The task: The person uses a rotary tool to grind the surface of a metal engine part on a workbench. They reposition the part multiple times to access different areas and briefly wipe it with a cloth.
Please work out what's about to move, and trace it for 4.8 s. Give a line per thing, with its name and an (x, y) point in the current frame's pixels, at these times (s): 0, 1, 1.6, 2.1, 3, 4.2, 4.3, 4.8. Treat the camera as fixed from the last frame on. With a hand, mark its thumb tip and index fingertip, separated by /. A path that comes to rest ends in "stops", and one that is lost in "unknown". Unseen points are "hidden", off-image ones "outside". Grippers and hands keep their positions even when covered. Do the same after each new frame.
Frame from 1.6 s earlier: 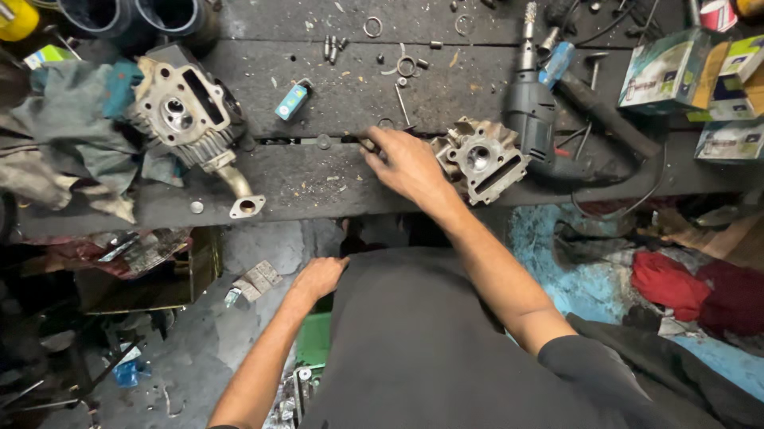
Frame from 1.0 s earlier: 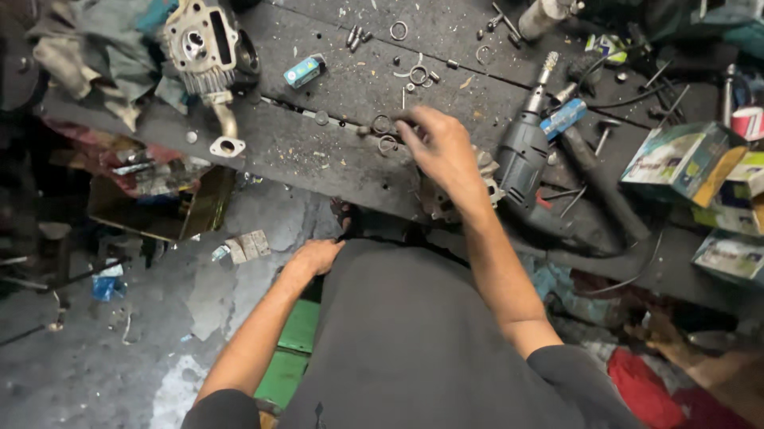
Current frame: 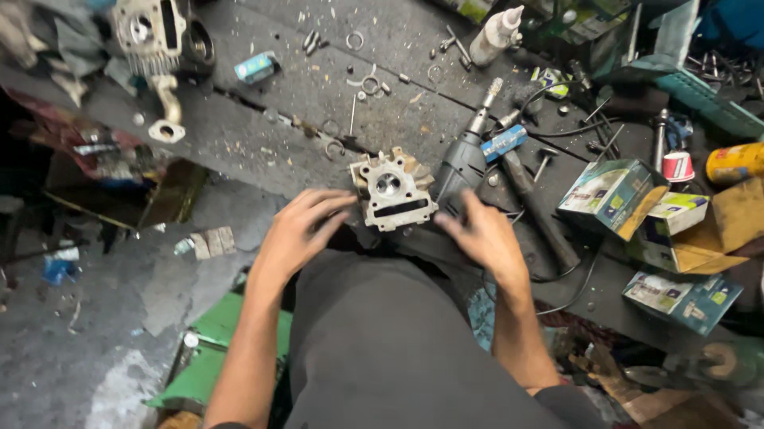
bare metal cylinder head without pipe: (393, 191) (399, 175) (405, 177) (408, 169) (411, 175) (384, 163) (381, 158) (378, 145)
grey electric drill with grinding bit: (463, 167) (463, 167) (544, 236) (477, 281) (481, 265) (467, 321) (457, 322) (426, 316)
left hand: (344, 219)/(348, 199) (394, 137)/(400, 122) (373, 117)/(392, 122) (360, 101)/(425, 118) (414, 143)/(425, 120) (357, 176)/(379, 134) (357, 173)/(376, 131) (360, 164)/(360, 106)
right hand: (436, 220)/(458, 203) (434, 223)/(492, 185) (534, 303)/(542, 279) (483, 344)/(510, 308) (499, 335)/(526, 282) (463, 375)/(499, 329) (451, 373)/(491, 327) (422, 352)/(469, 309)

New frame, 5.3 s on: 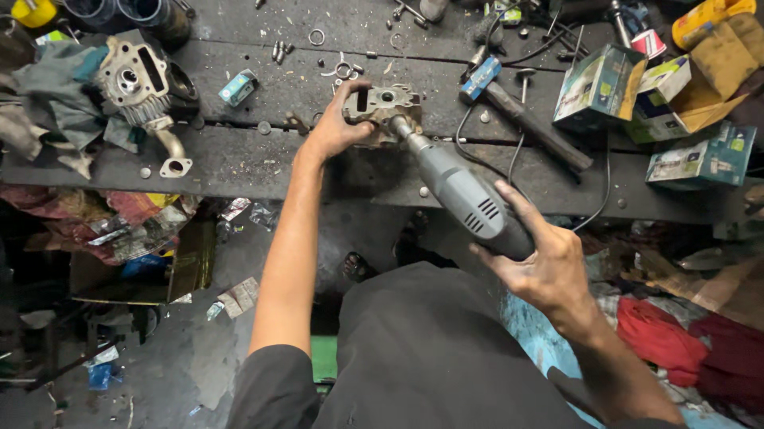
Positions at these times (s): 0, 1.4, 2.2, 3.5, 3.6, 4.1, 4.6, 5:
grey electric drill with grinding bit: (463, 193) (495, 163) (472, 178) (455, 192) (450, 189) (472, 210) (486, 200) (508, 209)
left hand: (369, 129)/(368, 85) (367, 126)/(364, 90) (368, 126)/(362, 89) (382, 132)/(360, 96) (381, 134)/(359, 96) (393, 159)/(363, 111) (382, 146)/(360, 103) (387, 141)/(359, 100)
right hand: (478, 253)/(503, 181) (518, 205)/(530, 175) (479, 226)/(501, 165) (450, 231)/(484, 176) (445, 232)/(482, 180) (477, 250)/(505, 207) (521, 223)/(495, 238) (527, 261)/(509, 253)

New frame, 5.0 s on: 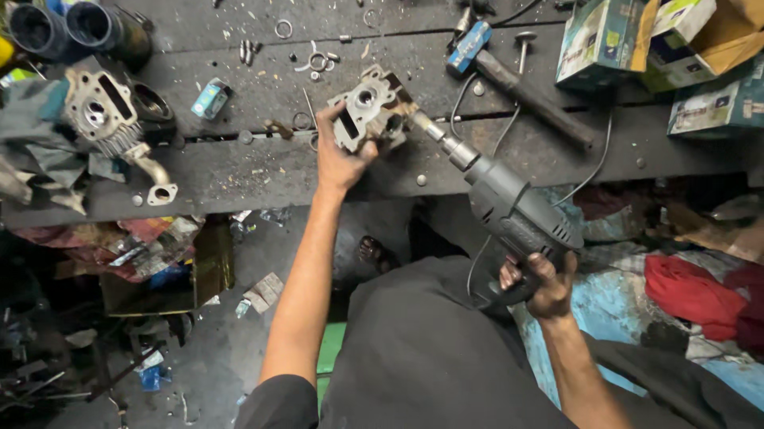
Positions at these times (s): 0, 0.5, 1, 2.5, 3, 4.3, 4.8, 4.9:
bare metal cylinder head without pipe: (369, 110) (385, 131) (388, 129) (381, 118) stops
grey electric drill with grinding bit: (511, 207) (507, 221) (505, 217) (485, 204) (476, 179) (443, 225) (431, 238) (431, 238)
left hand: (376, 146)/(341, 106) (376, 176)/(362, 117) (397, 80)/(388, 75) (388, 75)/(374, 75) (383, 71)/(373, 70) (392, 77)/(377, 79) (400, 80)/(379, 81) (400, 81)/(380, 82)
right hand: (535, 263)/(516, 253) (531, 264)/(529, 249) (533, 252)/(523, 241) (495, 252)/(515, 198) (485, 228)/(500, 154) (443, 273)/(474, 216) (431, 288)/(465, 238) (430, 284)/(465, 235)

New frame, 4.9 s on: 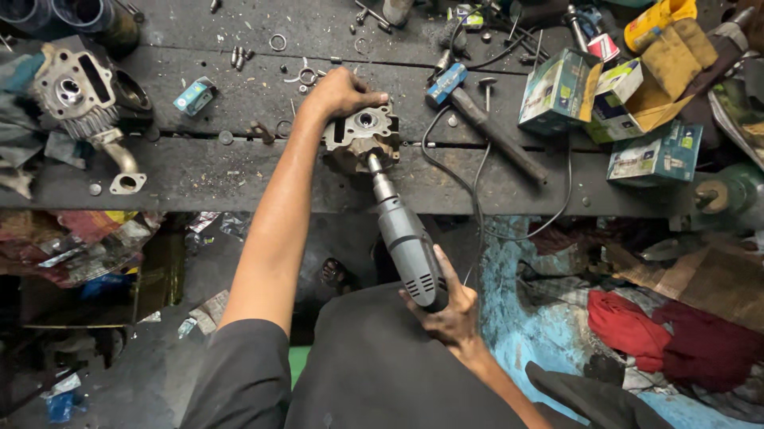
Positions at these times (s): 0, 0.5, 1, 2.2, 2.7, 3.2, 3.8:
bare metal cylinder head without pipe: (363, 135) (363, 134) (365, 136) (366, 144) (365, 152) (366, 154) (359, 151)
grey electric drill with grinding bit: (408, 248) (404, 241) (466, 195) (414, 251) (404, 270) (419, 270) (432, 246)
left hand: (386, 101)/(365, 100) (385, 99)/(368, 95) (387, 103)/(371, 97) (380, 103)/(368, 98) (380, 112)/(369, 106) (366, 114)/(358, 111) (369, 116)/(360, 110)
right hand: (404, 294)/(440, 246) (399, 293)/(437, 238) (482, 228)/(484, 195) (408, 302)/(445, 239) (404, 320)/(432, 266) (411, 310)/(446, 270) (440, 286)/(442, 278)

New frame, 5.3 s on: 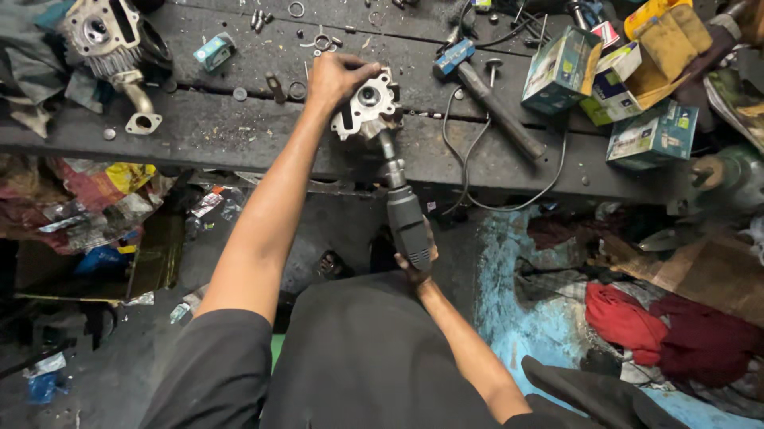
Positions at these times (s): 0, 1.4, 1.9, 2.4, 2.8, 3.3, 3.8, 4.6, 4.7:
bare metal cylinder head without pipe: (366, 106) (365, 107) (393, 140) (376, 134) (373, 130) (369, 137) (392, 141) (387, 213) (391, 219)
grey electric drill with grinding bit: (408, 224) (433, 204) (476, 178) (398, 130) (391, 133) (399, 141) (492, 178) (514, 179) (515, 176)
left hand: (377, 69)/(363, 66) (370, 65)/(358, 64) (368, 120)/(364, 104) (361, 118)/(359, 103) (361, 118)/(360, 102) (361, 126)/(359, 106) (431, 174)/(377, 126) (361, 197)/(366, 188) (363, 202)/(373, 195)
right hand: (396, 255)/(424, 223) (435, 242)/(447, 222) (468, 221)/(506, 188) (400, 176)/(414, 128) (399, 191)/(400, 141) (404, 207)/(414, 143) (482, 233)/(521, 189) (506, 231)/(517, 204) (506, 229)/(519, 201)

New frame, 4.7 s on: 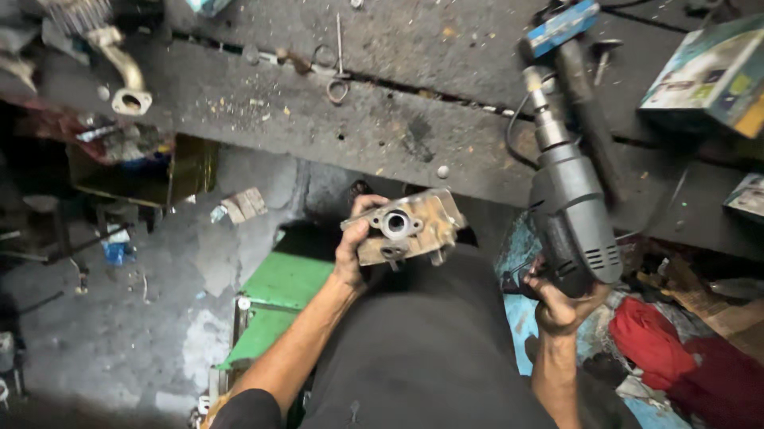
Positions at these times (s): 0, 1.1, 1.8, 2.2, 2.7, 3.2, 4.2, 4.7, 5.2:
bare metal cylinder head without pipe: (403, 226) (402, 281) (391, 121) (396, 124) (374, 127) (387, 94) (408, 60) (413, 62) (417, 65)
grey electric drill with grinding bit: (573, 214) (591, 234) (591, 236) (580, 213) (591, 161) (592, 166) (554, 135) (530, 46) (529, 70)
left hand: (365, 227)/(384, 203) (382, 283)/(377, 263) (419, 163)/(435, 147) (425, 183)/(404, 144) (313, 105)/(306, 87) (341, 35)/(340, 21) outside outside outside
right hand: (536, 278)/(566, 247) (552, 288)/(614, 262) (548, 299)/(617, 272) (555, 283)/(618, 244) (605, 247)/(641, 171) (604, 250)/(600, 189) (592, 209)/(604, 119) (601, 87)/(553, 4) (612, 111)/(558, 18)

